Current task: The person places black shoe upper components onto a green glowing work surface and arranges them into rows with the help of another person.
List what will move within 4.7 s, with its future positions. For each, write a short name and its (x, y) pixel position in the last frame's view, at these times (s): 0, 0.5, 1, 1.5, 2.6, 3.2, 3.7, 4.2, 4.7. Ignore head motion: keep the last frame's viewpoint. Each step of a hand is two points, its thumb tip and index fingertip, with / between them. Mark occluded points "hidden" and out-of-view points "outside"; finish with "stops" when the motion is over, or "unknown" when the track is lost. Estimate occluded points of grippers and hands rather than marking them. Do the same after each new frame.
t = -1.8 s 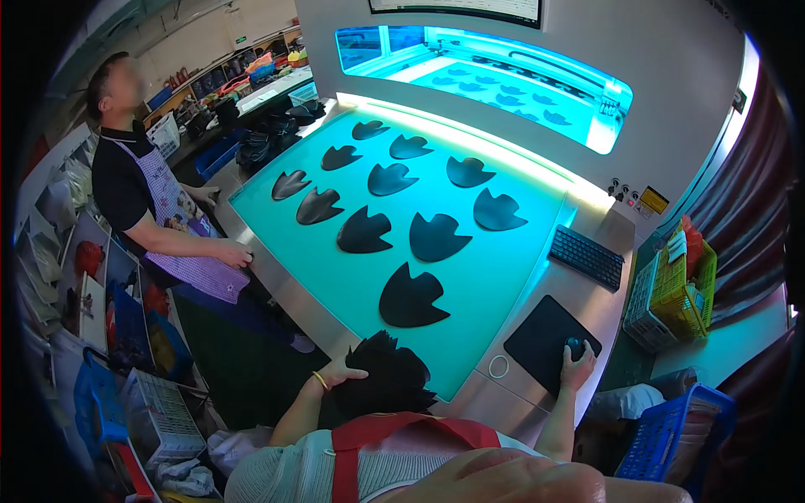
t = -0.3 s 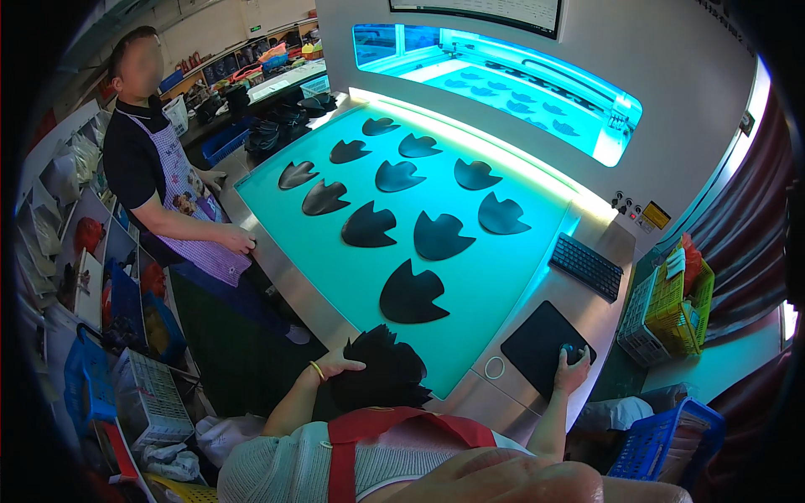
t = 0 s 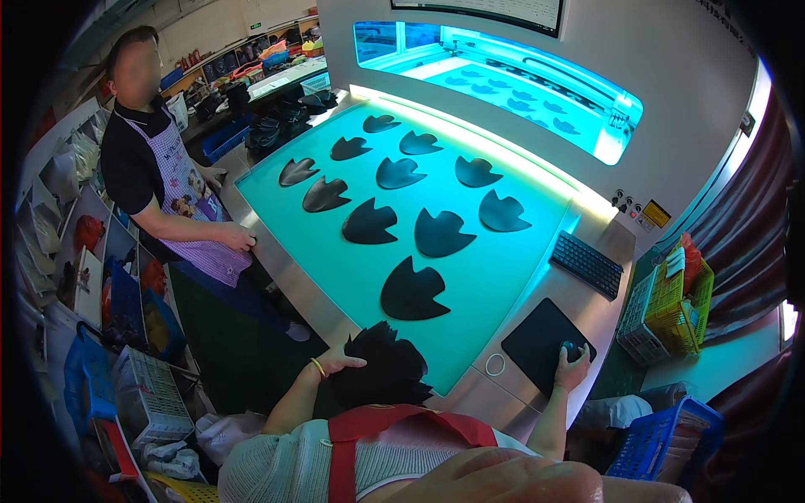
stack of black shoe uppers: (381, 367) (380, 371) (381, 369) (345, 334) (322, 294) (307, 286) (263, 157) stops
left hand: (365, 364)/(363, 340) (364, 366)/(361, 343) (364, 366)/(363, 339) (327, 333)/(328, 318) (335, 275)/(355, 305) (323, 269)/(339, 293) (252, 309)/(273, 304) (325, 308)/(316, 301) (350, 306)/(340, 293)

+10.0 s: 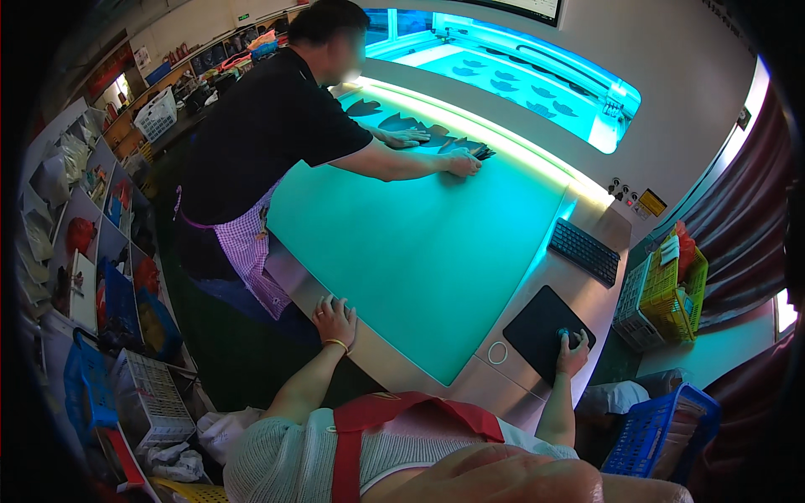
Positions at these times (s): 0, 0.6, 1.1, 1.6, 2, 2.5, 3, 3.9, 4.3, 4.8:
left hand: (352, 310)/(343, 300) (352, 311)/(343, 300) (352, 309)/(343, 299) (353, 310)/(343, 299) (352, 309)/(343, 298) (350, 312)/(341, 301) (354, 293)/(346, 283) (345, 256)/(346, 246) (355, 188)/(354, 182) (405, 169)/(409, 162)
right hand: (565, 336)/(583, 330) (565, 336)/(584, 330) (566, 334)/(585, 329) (566, 334)/(584, 330) (567, 333)/(584, 328) (566, 336)/(584, 331) (574, 317)/(587, 315) (523, 278)/(531, 273) (437, 222)/(439, 221) (446, 209)/(444, 210)

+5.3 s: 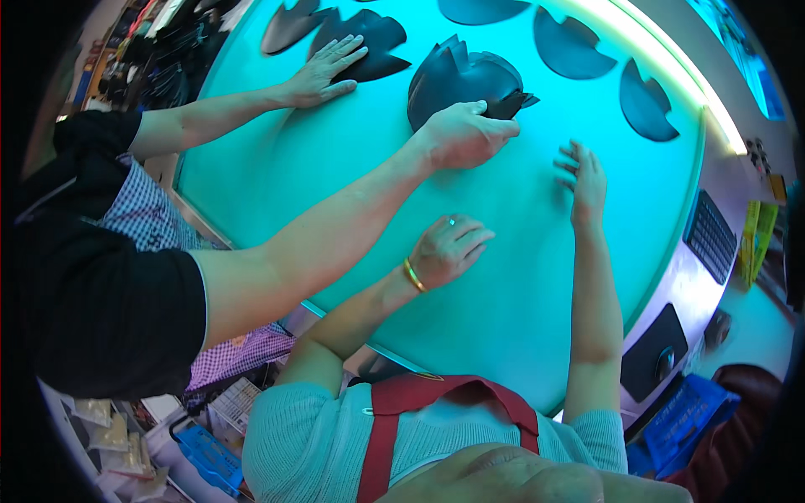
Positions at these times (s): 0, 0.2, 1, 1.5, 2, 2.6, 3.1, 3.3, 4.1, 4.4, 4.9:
stack of black shoe uppers: (463, 86) (463, 86) (463, 86) (544, 169) (540, 186) (468, 293) (472, 308) stops
black shoe upper piece: hidden hidden (433, 101) (433, 101) (459, 164) (475, 184) stops
black shoe upper piece: hidden hidden hidden hidden (489, 93) (489, 93) (489, 93) (468, 89) (462, 107) (482, 88) (481, 70)
black shoe upper piece: hidden hidden hidden hidden hidden hidden hidden hidden (504, 190) (504, 190) (479, 111)
black shoe upper piece: hidden hidden hidden hidden hidden (597, 213) (597, 213) (597, 213) (597, 213) (597, 213) (612, 166)
black shoe upper piece: hidden hidden hidden hidden hidden (539, 167) (548, 175) (593, 184) (598, 183) (609, 161) (597, 132)
left hand: (482, 245)/(490, 235) (437, 263)/(443, 255) (478, 244)/(488, 239) (567, 213)/(577, 220) (518, 195)/(527, 184) (524, 327)/(549, 295) (552, 280)/(560, 269) (509, 143)/(513, 105) (524, 133)/(523, 99) (542, 122)/(537, 82) (502, 169)/(497, 113)
right hand: (583, 142)/(570, 143) (556, 90)/(548, 108) (540, 126)/(552, 110) (595, 158)/(593, 148) (569, 203)/(593, 174) (592, 216)/(608, 195) (549, 218)/(565, 182) (605, 186)/(621, 158) (581, 210)/(604, 183) (592, 196)/(614, 170) (554, 212)/(570, 172)

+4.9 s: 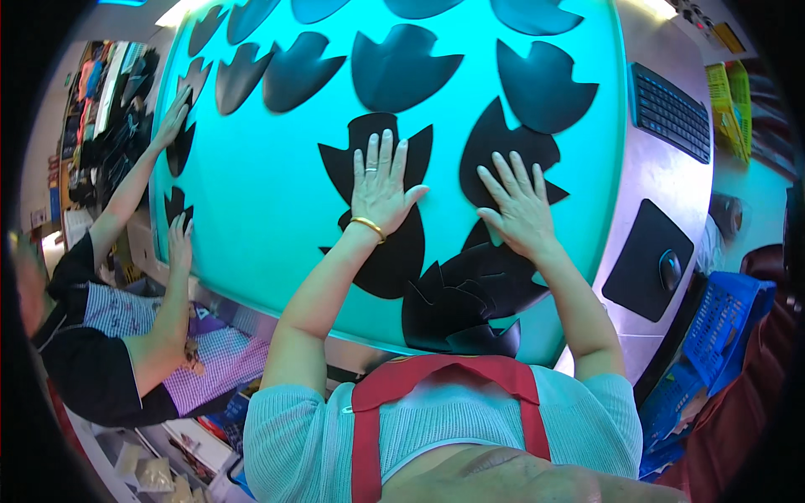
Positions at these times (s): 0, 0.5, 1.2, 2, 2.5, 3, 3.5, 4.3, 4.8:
stack of black shoe uppers: (468, 296) (468, 296) (463, 279) (503, 231) (510, 230) (503, 226) stops
black shoe upper piece: (387, 260) (387, 260) (387, 260) (387, 260) (409, 252) (393, 181) stops
black shoe upper piece: (375, 153) (253, 172) (235, 168) stops
black shoe upper piece: (506, 157) (352, 205) (388, 146) (319, 182) (311, 201) (311, 201) (290, 214) (290, 189) (304, 174)
black shoe upper piece: hidden hidden hidden hidden hidden (463, 291) (327, 299) (292, 296) (317, 272)
left hand: (424, 186)/(400, 139) (268, 192)/(258, 163) (392, 221)/(382, 188) (310, 210)/(309, 197) (418, 287)/(432, 267) (400, 236)/(425, 231) (304, 245)/(297, 229) (293, 232)/(288, 206) (352, 281)/(338, 256)
right hand: (479, 209)/(483, 167) (348, 263)/(337, 225) (461, 261)/(477, 227) (500, 197)/(508, 161) (492, 276)/(508, 247) (458, 305)/(455, 273) (345, 311)/(326, 296) (331, 269)/(321, 248) (393, 238)/(413, 203)

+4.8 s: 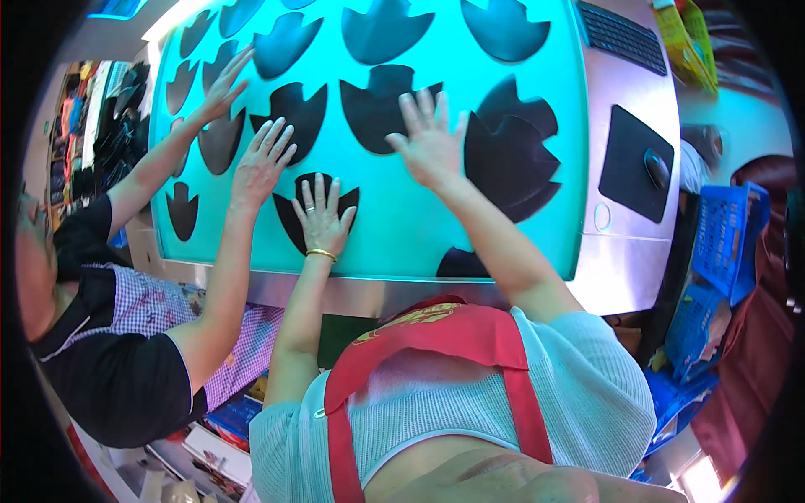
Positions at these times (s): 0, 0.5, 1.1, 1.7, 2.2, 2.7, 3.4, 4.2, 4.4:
black shoe upper piece: (314, 214) (230, 200) stops
black shoe upper piece: hidden (400, 190) (338, 194) (331, 209) (322, 208) (303, 205) (296, 203) stops
black shoe upper piece: hidden hidden (504, 108) (494, 122) (494, 122) (494, 122) (494, 122) (487, 114) (484, 115)
black shoe upper piece: hidden hidden (515, 182) (513, 203) (509, 217) (509, 217) (511, 212) (474, 226) (474, 226)
black shoe upper piece: (463, 264) (463, 264) (463, 264) (474, 254) (404, 207) (398, 209) (396, 200) (378, 220) (378, 220)
left hand: (352, 208)/(334, 179) (452, 215)/(434, 175) (376, 213)/(360, 181) (464, 263)/(483, 239) (367, 212)/(355, 185) (337, 226)/(324, 199) (413, 229)/(412, 193) (394, 159)/(373, 124) unknown
right hand: (392, 138)/(409, 97) (431, 179)/(434, 146) (509, 127)/(499, 97) (512, 246)/(504, 218) (419, 249)/(410, 219) (404, 239)/(387, 211) (490, 224)/(503, 193) (453, 159)/(465, 124) (453, 163)/(464, 127)

